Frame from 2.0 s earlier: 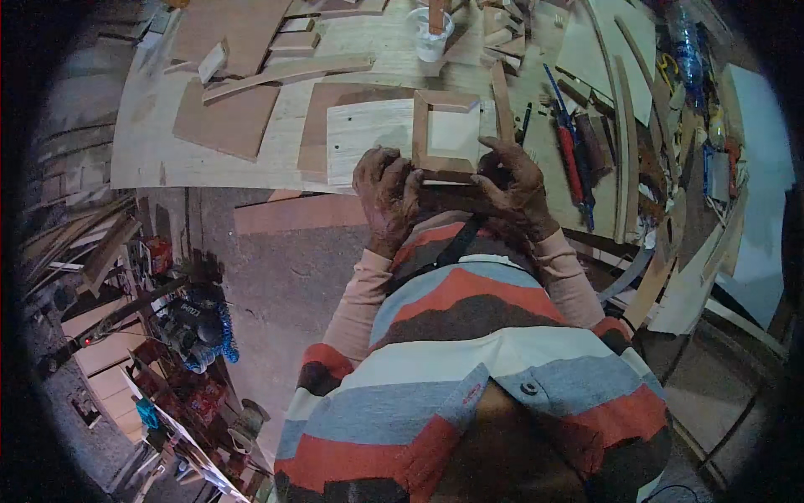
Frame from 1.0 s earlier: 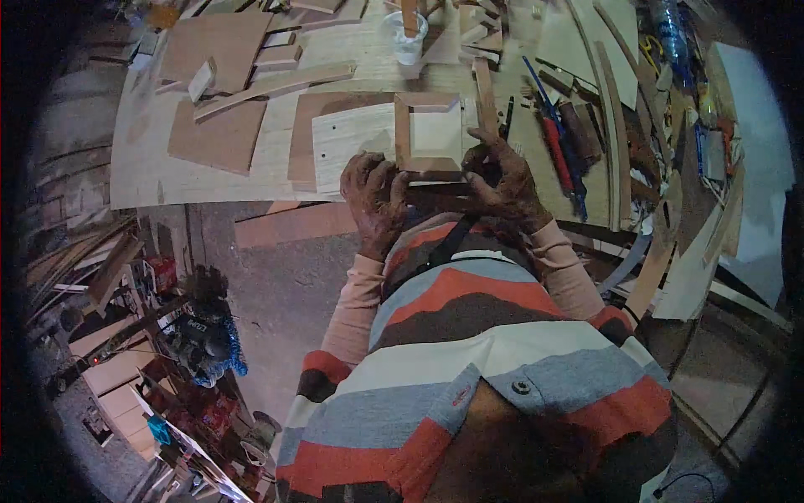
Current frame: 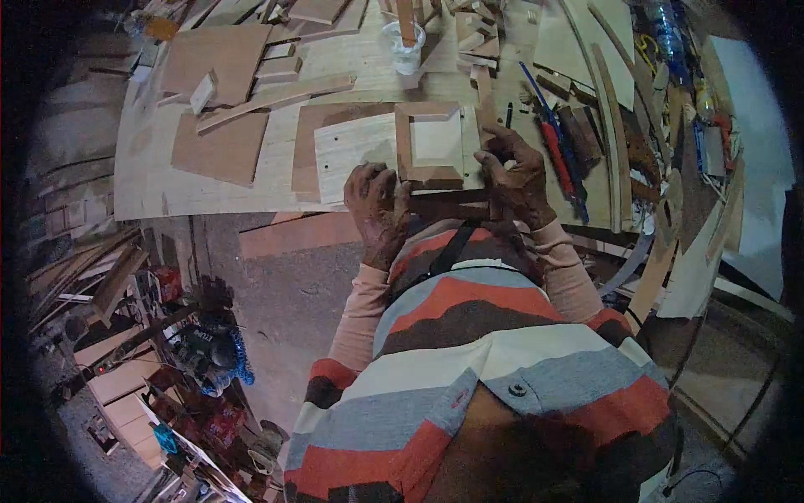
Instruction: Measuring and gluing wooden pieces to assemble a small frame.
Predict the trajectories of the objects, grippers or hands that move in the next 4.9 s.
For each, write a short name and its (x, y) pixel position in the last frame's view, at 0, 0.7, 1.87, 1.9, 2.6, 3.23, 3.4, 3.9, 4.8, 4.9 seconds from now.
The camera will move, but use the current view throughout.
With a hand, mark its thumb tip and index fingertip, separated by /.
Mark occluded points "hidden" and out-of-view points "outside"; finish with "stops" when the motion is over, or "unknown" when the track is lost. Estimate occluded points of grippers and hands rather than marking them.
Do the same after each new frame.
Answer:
left hand: (404, 187)/(391, 173) (394, 143)/(379, 118) (403, 135)/(392, 101) (401, 134)/(386, 97) (403, 115)/(377, 85) (405, 125)/(380, 93) (401, 125)/(379, 94) (405, 123)/(363, 86) (406, 117)/(362, 82) (409, 121)/(372, 88)
right hand: (481, 155)/(487, 126) (463, 115)/(450, 90) (468, 111)/(459, 74) (475, 111)/(468, 74) (454, 120)/(450, 79) (446, 121)/(436, 87) (443, 121)/(435, 90) (457, 123)/(460, 78) (452, 121)/(450, 101) (451, 121)/(449, 102)

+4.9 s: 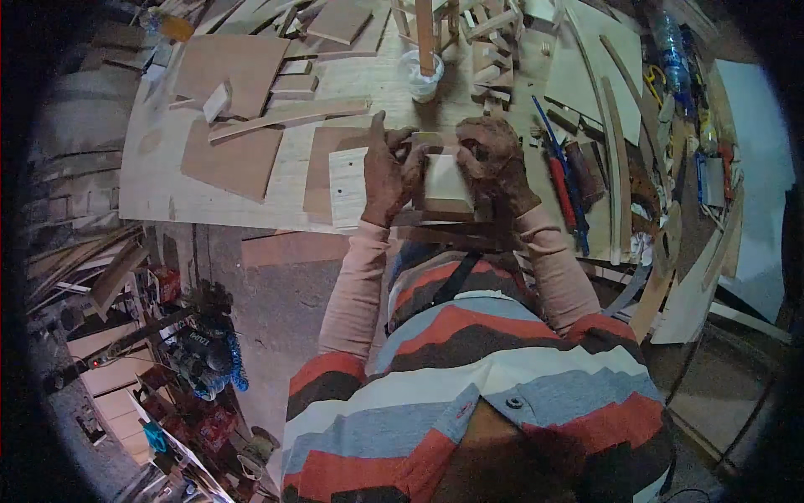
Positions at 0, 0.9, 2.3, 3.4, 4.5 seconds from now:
left hand: (422, 150)/(387, 114) (420, 153)/(395, 132) (428, 153)/(395, 126) (410, 153)/(406, 137) (395, 161)/(387, 134)
right hand: (463, 153)/(462, 135) (458, 156)/(452, 144) (463, 150)/(459, 124) (462, 157)/(457, 126) (522, 153)/(529, 131)

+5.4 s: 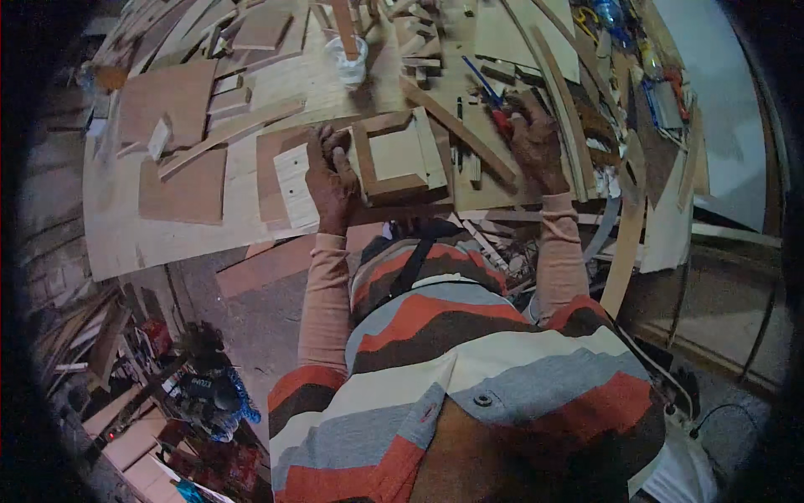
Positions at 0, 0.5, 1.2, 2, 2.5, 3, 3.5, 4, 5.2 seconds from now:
long wooden strip with mitred end: (460, 130) (449, 130) (447, 159) (436, 176) (452, 169) (455, 168) (433, 184) (427, 187) (468, 134)
short mitred wooden piece: (398, 185) (398, 185) (398, 185) (398, 185) (398, 185) (398, 185) (398, 185) (398, 185) (383, 156)
left hand: (338, 147)/(325, 124) (345, 146)/(337, 128) (349, 145)/(346, 129) (346, 147)/(334, 126) (347, 145)/(338, 125) (366, 155)/(356, 128) (353, 174)/(335, 148) (356, 178)/(339, 151) (384, 166)/(379, 150)
right hand: (511, 118)/(513, 98) (486, 163)/(489, 137) (503, 179)/(493, 163) (505, 190)/(493, 179) (497, 195)/(500, 176) (476, 201)/(465, 195) (453, 211)/(446, 187) (445, 213)/(445, 184) (481, 161)/(496, 142)

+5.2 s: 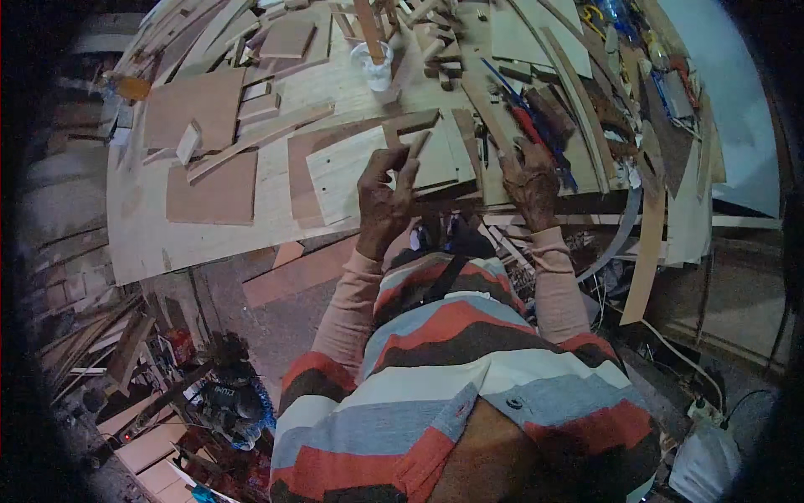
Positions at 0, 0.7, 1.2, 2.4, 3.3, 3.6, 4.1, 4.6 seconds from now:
short mitred wooden piece: (413, 151) (360, 138) (359, 114) (346, 70) (346, 66) (345, 65) stops
flat wooden glue spreader stick: (368, 29) (368, 29) (368, 29) (377, 36) (435, 64) (420, 56) (410, 59) (426, 61)
left hand: (415, 161)/(409, 146) (361, 140)/(365, 135) (361, 116)/(359, 111) (362, 70)/(360, 71) (359, 65)/(358, 75) stops
right hand: (506, 157)/(519, 139) (498, 82)/(499, 77) (447, 52)/(445, 46) (380, 23)/(377, 12) (471, 96)/(467, 96) (456, 79)/(458, 72) (447, 76)/(437, 67) (476, 82)/(461, 68)

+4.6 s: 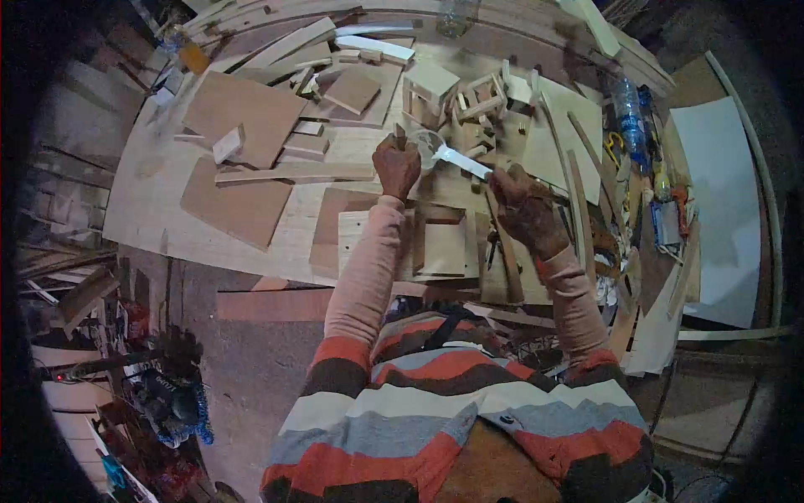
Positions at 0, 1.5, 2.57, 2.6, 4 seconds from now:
flat wooden glue spreader stick: (469, 165) (474, 179) (474, 163) (472, 162) (484, 170)
left hand: (413, 144)/(405, 148) (408, 145)/(404, 150) (416, 144)/(409, 147) (416, 144)/(409, 147) (405, 140)/(395, 134)
right hand: (503, 195)/(495, 180) (503, 188)/(500, 187) (503, 187)/(502, 179) (501, 185)/(500, 177) (517, 194)/(511, 190)

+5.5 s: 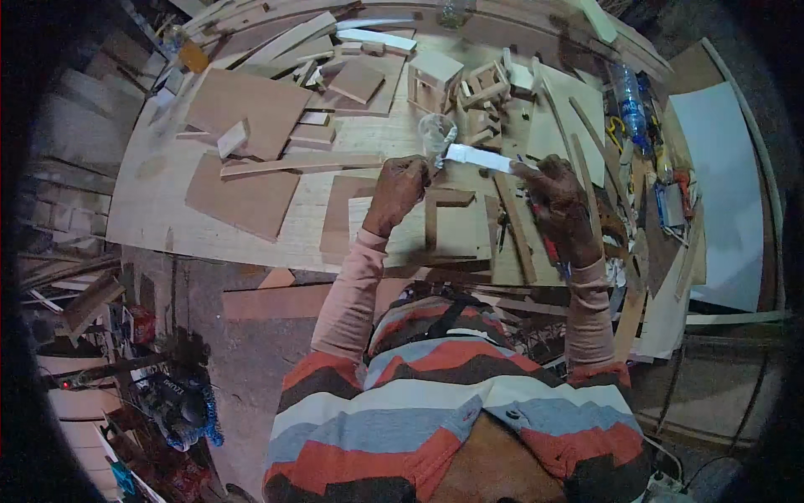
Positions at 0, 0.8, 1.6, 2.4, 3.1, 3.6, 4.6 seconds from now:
short mitred wooden piece: (427, 165) (432, 167) (432, 178) (432, 181) (434, 168) (430, 161) (421, 164)
flat wooden glue spreader stick: (486, 160) (489, 174) (491, 180) (485, 187) (491, 187) (493, 201) (476, 193)
left hand: (425, 177)/(427, 183) (432, 170)/(432, 174) (432, 171)/(432, 170) (428, 168)/(431, 167) (427, 159)/(428, 161) (423, 159)/(424, 158) (415, 162)/(417, 161)
right hand: (538, 189)/(518, 166) (529, 185)/(523, 183) (526, 189)/(524, 187) (521, 195)/(517, 192) (526, 205)/(520, 200) (525, 219)/(518, 216) (503, 221)/(494, 221)

